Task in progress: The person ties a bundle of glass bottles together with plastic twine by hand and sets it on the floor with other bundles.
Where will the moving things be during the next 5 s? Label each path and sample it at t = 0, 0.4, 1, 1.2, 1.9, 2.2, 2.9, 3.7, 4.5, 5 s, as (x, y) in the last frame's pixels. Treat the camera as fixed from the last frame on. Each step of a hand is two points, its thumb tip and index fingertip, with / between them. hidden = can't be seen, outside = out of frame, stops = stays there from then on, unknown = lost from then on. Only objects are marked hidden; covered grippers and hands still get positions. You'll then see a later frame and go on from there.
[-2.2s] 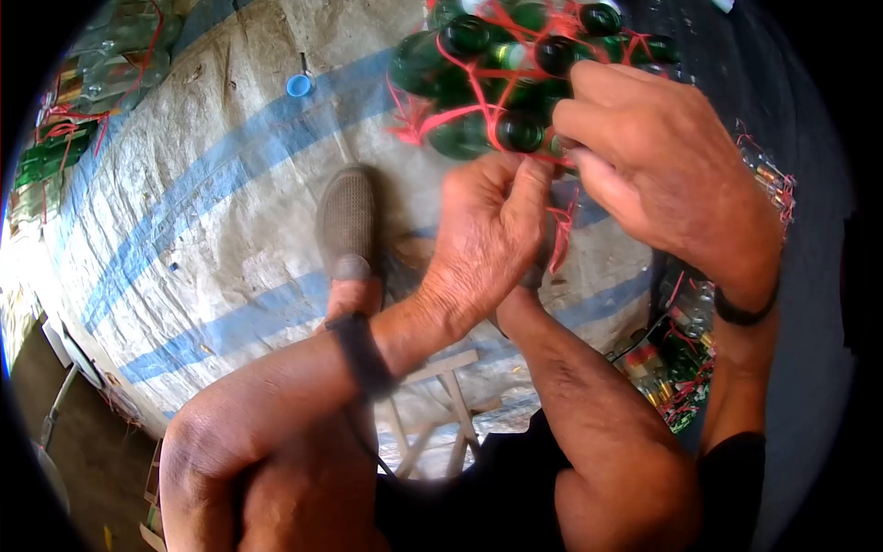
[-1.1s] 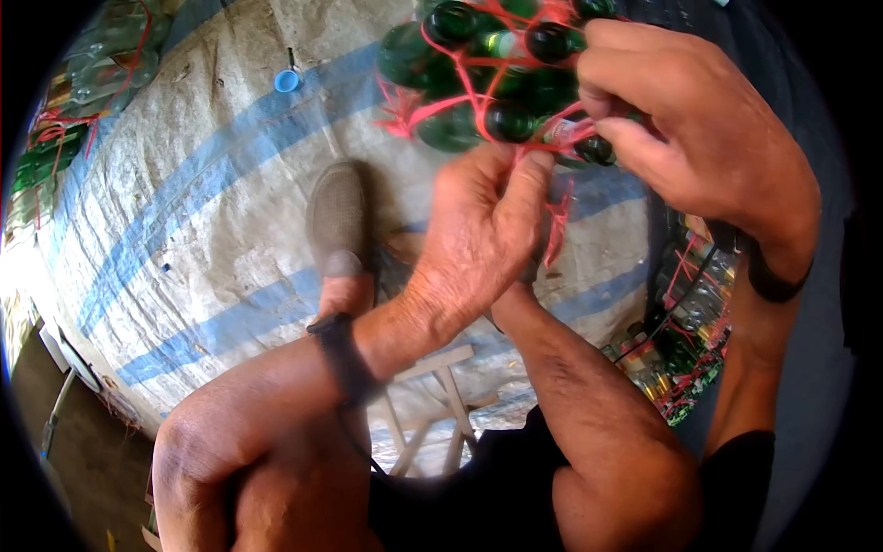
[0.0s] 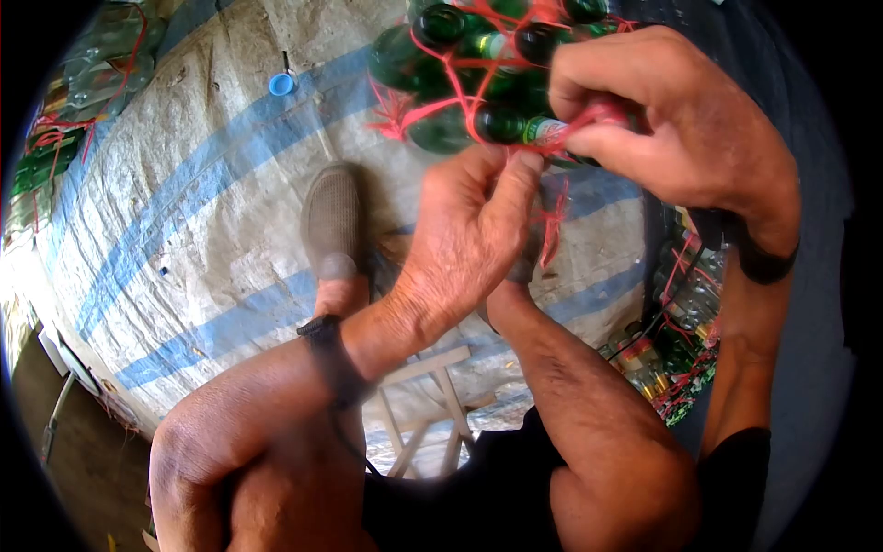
red plastic twine: (552, 145) (555, 138) (553, 125) (548, 120) (541, 116) (540, 120) (530, 132) (523, 164) (515, 149) (516, 150)
left hand: (529, 155)/(541, 161) (531, 164)/(539, 170) (531, 162)/(538, 169) (536, 162)/(542, 168) (531, 146)/(546, 185) (534, 155)/(542, 197) (518, 166)/(518, 210) (525, 238)/(507, 260) (494, 143)/(538, 100) (486, 143)/(532, 105)
right hand: (585, 129)/(596, 111) (601, 85)/(614, 68) (577, 39)/(568, 14) (580, 30)/(564, 5) (522, 7)/outside (526, 2)/outside (524, 5)/(513, 6) (521, 187)/(514, 176) (499, 177)/(495, 173) (491, 190)/(495, 186)

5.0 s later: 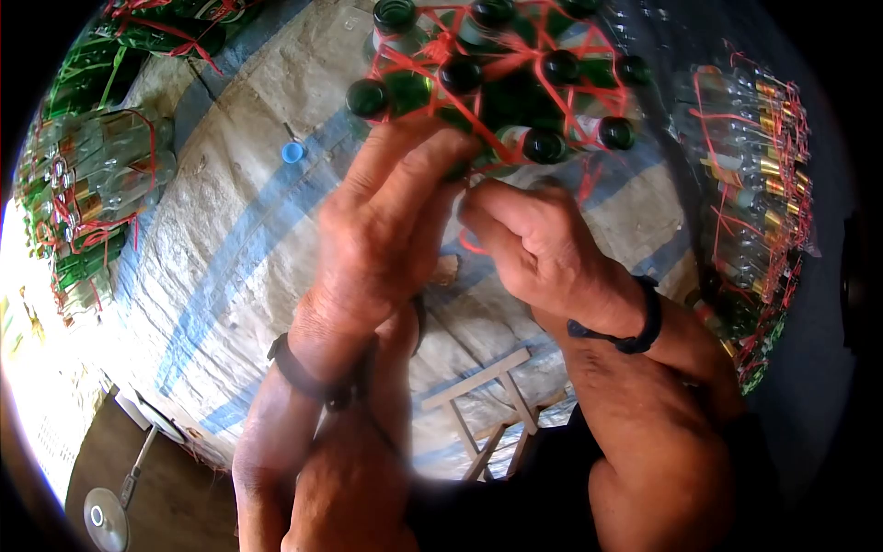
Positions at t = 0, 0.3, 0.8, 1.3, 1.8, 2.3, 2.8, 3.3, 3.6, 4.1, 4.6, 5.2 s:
red plastic twine: (476, 172) (476, 173) (485, 176) (492, 159) (519, 173) (526, 159) (552, 159) (556, 227) (531, 220) (530, 230) (537, 234) (538, 247)
left hand: (448, 175)/(466, 132) (452, 171)/(468, 134) (446, 175)/(483, 148) (442, 178)/(482, 143) (471, 158)/(487, 137) (468, 144)/(470, 133) (474, 150)/(481, 136) (504, 225)/(525, 194) (545, 279)/(566, 256) (545, 294)/(571, 272) (552, 313)/(573, 287) (552, 317)/(580, 290)
right hand: (468, 213)/(472, 209) (467, 216)/(482, 220) (480, 217)/(504, 225) (487, 195)/(498, 198) (543, 192)/(551, 206) (565, 185)/(554, 199) (623, 162)/(623, 165) (597, 263)/(621, 280) (580, 286)/(617, 284) (597, 294)/(611, 278) (586, 316)/(610, 302) (586, 330)/(598, 308)

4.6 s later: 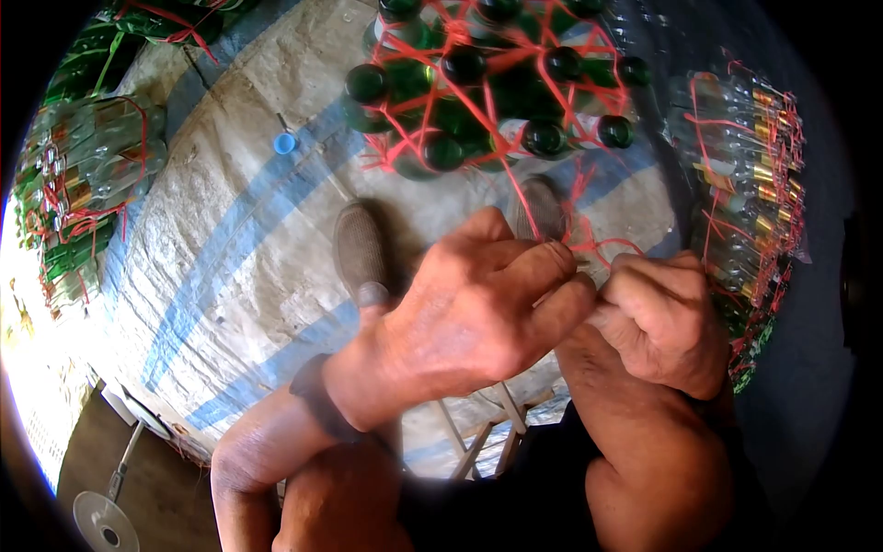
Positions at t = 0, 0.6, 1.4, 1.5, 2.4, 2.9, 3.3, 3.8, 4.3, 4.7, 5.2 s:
red plastic twine: (534, 230) (535, 243) (536, 247) (536, 248) (549, 262) (545, 266) (546, 272) (600, 354) (545, 271) stops
left hand: (547, 310)/(570, 283) (547, 314)/(576, 287) (549, 322)/(572, 305) (549, 326)/(572, 309) (567, 350)/(596, 324) (558, 346)/(589, 330) (569, 341)/(589, 330) (566, 344)/(586, 331) (580, 323)/(596, 319) (566, 327)/(584, 318) (567, 328)/(584, 318)
right hand: (582, 314)/(606, 300) (582, 328)/(594, 305) (589, 337)/(606, 317) (586, 342)/(604, 318) (596, 350)/(624, 323) (605, 339)/(635, 332) (603, 346)/(635, 331) (703, 304)/(700, 309) (589, 377)/(615, 291) (609, 339)/(636, 317) (616, 327)/(632, 319)

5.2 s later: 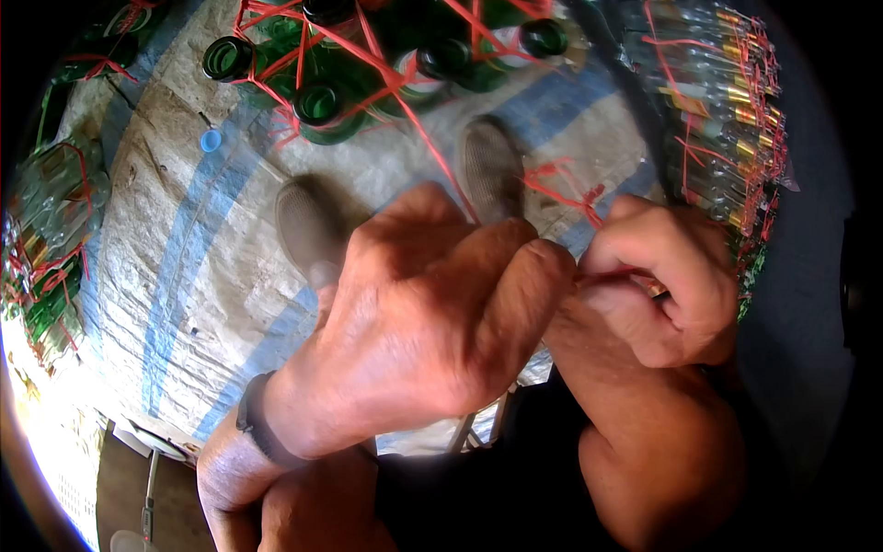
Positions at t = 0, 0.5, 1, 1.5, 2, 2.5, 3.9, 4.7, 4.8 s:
red plastic twine: (470, 214) (468, 214) (483, 216) (477, 209) (474, 209) (457, 233) (441, 175) (371, 38) (367, 38)
left hand: (520, 285)/(535, 271) (508, 291)/(535, 274) (511, 319)/(538, 286) (511, 317)/(544, 277) (510, 313)/(531, 277) (399, 223)/(425, 190) (353, 100)/(358, 85) (347, 97)/(351, 76) (344, 95)/(351, 76)
right hand: (580, 277)/(600, 265) (570, 278)/(595, 283) (540, 294)/(590, 276) (564, 288)/(588, 269) (556, 308)/(588, 278) (525, 338)/(519, 319) (541, 246)/(548, 233) (408, 10)/outside outside

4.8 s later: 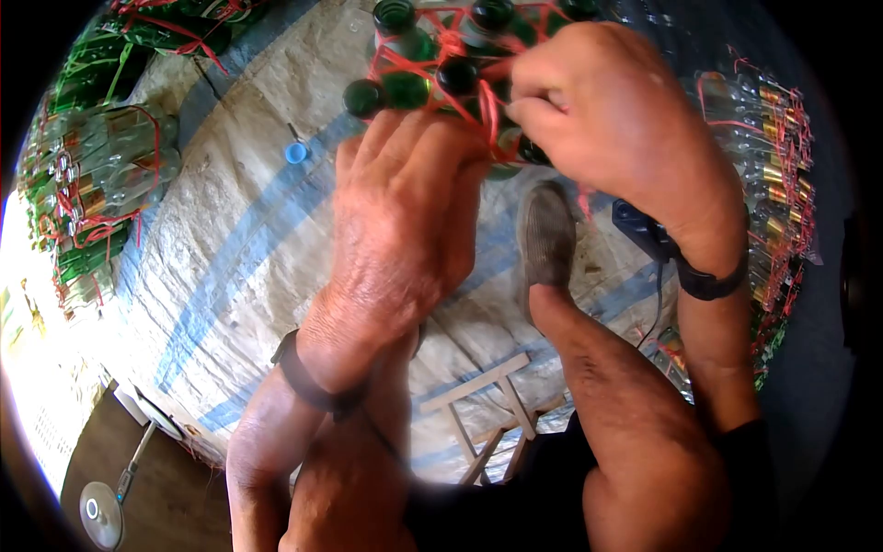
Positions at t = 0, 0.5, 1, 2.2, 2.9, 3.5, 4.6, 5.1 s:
right hand: (533, 91)/(550, 90) (491, 94)/(511, 94) (497, 116)/(515, 112) (531, 105)/(515, 94) (527, 132)/(498, 116) (518, 134)/(499, 125) (508, 111)/(499, 99) (502, 102)/(492, 98)

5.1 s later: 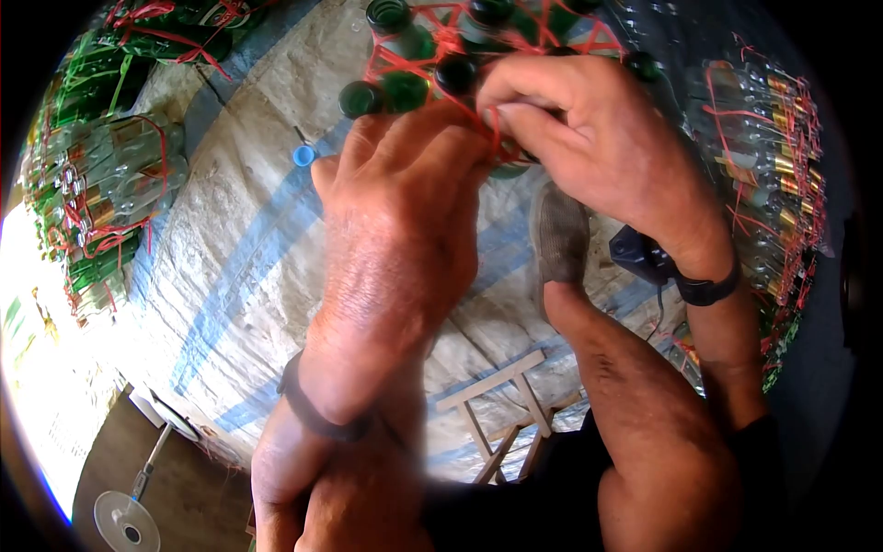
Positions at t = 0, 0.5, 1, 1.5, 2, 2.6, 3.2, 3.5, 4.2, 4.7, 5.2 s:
red plastic twine: (495, 130) (495, 128) (489, 129) (486, 134) (481, 138) (473, 140) (479, 140) (477, 138) (485, 152) (484, 206) (484, 209)
left hand: (464, 163)/(471, 147) (465, 163)/(481, 139) (462, 163)/(469, 144) (457, 159)/(474, 143) (453, 154)/(466, 136) (447, 149)/(455, 126) (445, 143)/(451, 123) (444, 145)/(453, 126) (442, 147)/(455, 128) (456, 166)/(473, 147) (452, 167)/(473, 149)
right hand: (508, 100)/(498, 96) (501, 107)/(488, 111) (505, 101)/(490, 101) (528, 119)/(513, 93) (544, 137)/(517, 112) (525, 140)/(504, 123) (535, 159)/(513, 131) (511, 151)/(497, 128) (522, 155)/(511, 152) (507, 227)/(502, 224) (508, 260)/(505, 257)

